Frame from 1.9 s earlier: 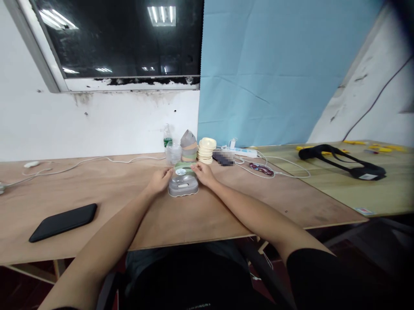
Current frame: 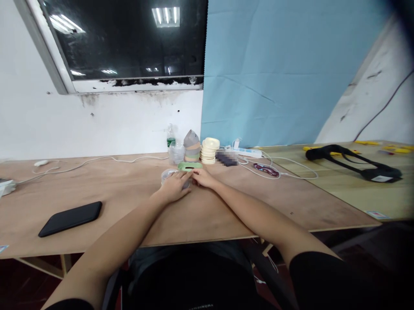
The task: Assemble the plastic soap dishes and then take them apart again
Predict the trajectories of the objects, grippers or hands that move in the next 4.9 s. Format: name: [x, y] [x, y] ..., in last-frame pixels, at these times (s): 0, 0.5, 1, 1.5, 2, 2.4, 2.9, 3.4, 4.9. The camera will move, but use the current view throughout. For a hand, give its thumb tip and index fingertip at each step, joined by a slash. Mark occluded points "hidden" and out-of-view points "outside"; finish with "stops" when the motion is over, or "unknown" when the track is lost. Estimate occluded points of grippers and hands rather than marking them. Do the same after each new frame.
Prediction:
gray soap dish tray: [172, 179] [153, 170] [145, 167] [136, 164] [132, 165] [122, 168] stops
clear soap dish lid: [171, 176] [153, 168] [145, 164] [135, 161] [132, 163] [122, 165] stops
green soap dish tray: [190, 167] [189, 168] [188, 169] [190, 168] [190, 168] [190, 168] [190, 168] [189, 167] [183, 161]
cream soap dish base: [210, 143] [210, 143] [210, 143] [210, 143] [209, 145] [201, 153] [178, 184] [185, 182] [183, 187]
left hand: [191, 190]/[193, 172] [168, 177]/[171, 171] [170, 179]/[164, 171] [155, 173]/[148, 166] [147, 171]/[140, 168] [143, 170]/[130, 167] [167, 168]/[167, 167] [182, 186]/[183, 173] [171, 168]/[168, 157]
right hand: [189, 173]/[189, 178] [187, 174]/[190, 177] [192, 168]/[192, 172] [217, 155]/[222, 146] [217, 153]/[217, 149] [207, 161]/[209, 158] [190, 177]/[183, 171] [194, 173]/[195, 169] [194, 167]/[195, 162]

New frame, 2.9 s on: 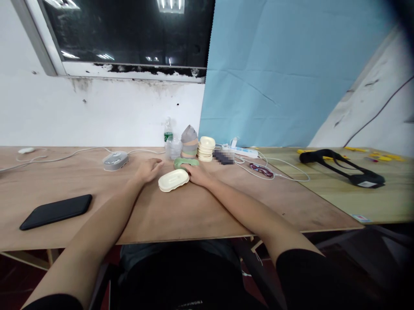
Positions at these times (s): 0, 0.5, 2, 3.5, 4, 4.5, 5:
green soap dish tray: [186, 163] [186, 163] [179, 157] [180, 179] stops
left hand: [163, 162]/[163, 161] [177, 182]/[179, 169] [167, 163]/[165, 152] [172, 170]/[169, 177] [170, 170]/[169, 175] [171, 170]/[169, 175] [166, 163]/[167, 156]
right hand: [186, 174]/[179, 167] [190, 169]/[191, 165] [190, 163]/[192, 159] [187, 176]/[195, 177] [174, 146]/[175, 145] [168, 140]/[167, 138] [181, 151]/[183, 142]

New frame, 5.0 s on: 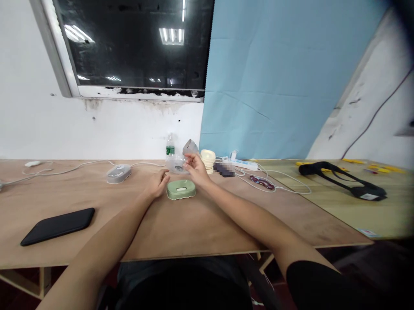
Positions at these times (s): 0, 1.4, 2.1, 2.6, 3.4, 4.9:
green soap dish tray: [181, 189] [181, 189] [181, 189] [181, 189] [179, 187] [116, 168]
clear soap dish lid: [178, 164] [183, 186] [183, 186] [183, 186] [179, 182] [116, 164]
left hand: [169, 176]/[170, 170] [175, 181]/[174, 184] [175, 181]/[175, 185] [174, 182]/[172, 176] [178, 191]/[174, 176] [125, 170]/[101, 166]
right hand: [184, 165]/[185, 157] [218, 170]/[222, 167] [218, 176]/[229, 169] [217, 169]/[225, 163] [186, 194]/[182, 180] [198, 176]/[198, 165]

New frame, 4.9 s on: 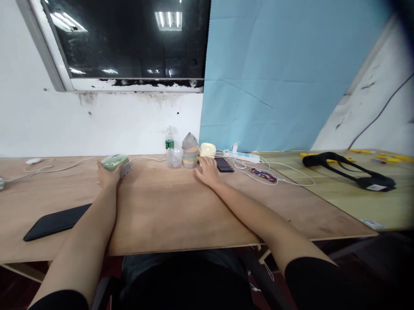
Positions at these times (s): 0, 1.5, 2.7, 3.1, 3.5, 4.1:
cream soap dish base: [208, 149] [177, 184] [173, 190] stops
gray soap dish tray: hidden [187, 143] [179, 161] [176, 168] [177, 184] [176, 184]
left hand: [123, 165]/[98, 162] [174, 184]/[172, 181] [168, 175]/[158, 156] [166, 173]/[164, 170] [168, 176]/[161, 186] [168, 178]/[161, 188]
right hand: [197, 169]/[197, 158] [190, 159]/[185, 154] [185, 178]/[185, 172] [192, 173]/[190, 164] [187, 174]/[190, 180] [173, 156]/[172, 147]

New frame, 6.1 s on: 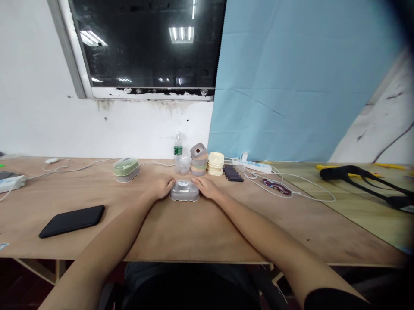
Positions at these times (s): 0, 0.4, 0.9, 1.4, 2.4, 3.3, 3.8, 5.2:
gray soap dish tray: [184, 192] [184, 192] [184, 192] [182, 188] [147, 173] [146, 172] [141, 175] [141, 175]
clear soap dish lid: [184, 185] [184, 185] [184, 185] [181, 182] [147, 170] [146, 168] [141, 171] [141, 171]
cream soap dish base: [216, 157] [216, 157] [216, 157] [216, 157] [216, 157] [222, 152] [173, 188] [183, 202]
gray soap dish tray: [199, 151] [199, 151] [199, 151] [199, 151] [199, 151] [199, 151] [199, 151] [191, 176]
left hand: [175, 179]/[176, 184] [175, 179]/[176, 184] [174, 177]/[176, 178] [178, 194]/[176, 178] [153, 179]/[139, 172] [152, 170]/[145, 166] [172, 182]/[169, 180] [182, 181]/[175, 164]
right hand: [193, 179]/[193, 185] [193, 180]/[192, 185] [193, 178]/[191, 178] [194, 178]/[193, 180] [194, 179]/[193, 178] [217, 162]/[217, 159] [182, 187]/[178, 188] [201, 176]/[202, 167]

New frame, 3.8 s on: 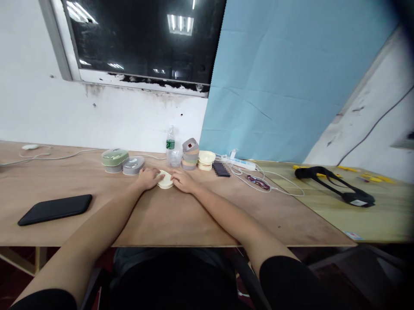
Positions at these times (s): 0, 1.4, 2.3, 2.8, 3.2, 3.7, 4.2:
cream soap dish base: [165, 179] [176, 188] stops
gray soap dish tray: [190, 146] [183, 169] [184, 180] [185, 185] [176, 181] stops
clear soap dish lid: hidden hidden hidden hidden hidden [173, 155] [174, 167]
left hand: [164, 175]/[161, 172] [175, 173]/[168, 157] [175, 175]/[170, 181] [177, 179]/[169, 186] [171, 176]/[168, 180] [167, 174]/[164, 179] [165, 166]/[164, 160]
right hand: [174, 180]/[170, 180] [192, 170]/[194, 161] [193, 176]/[189, 174] [191, 178]/[190, 180] [187, 174]/[184, 170] [177, 153]/[177, 146] [183, 169]/[186, 160]

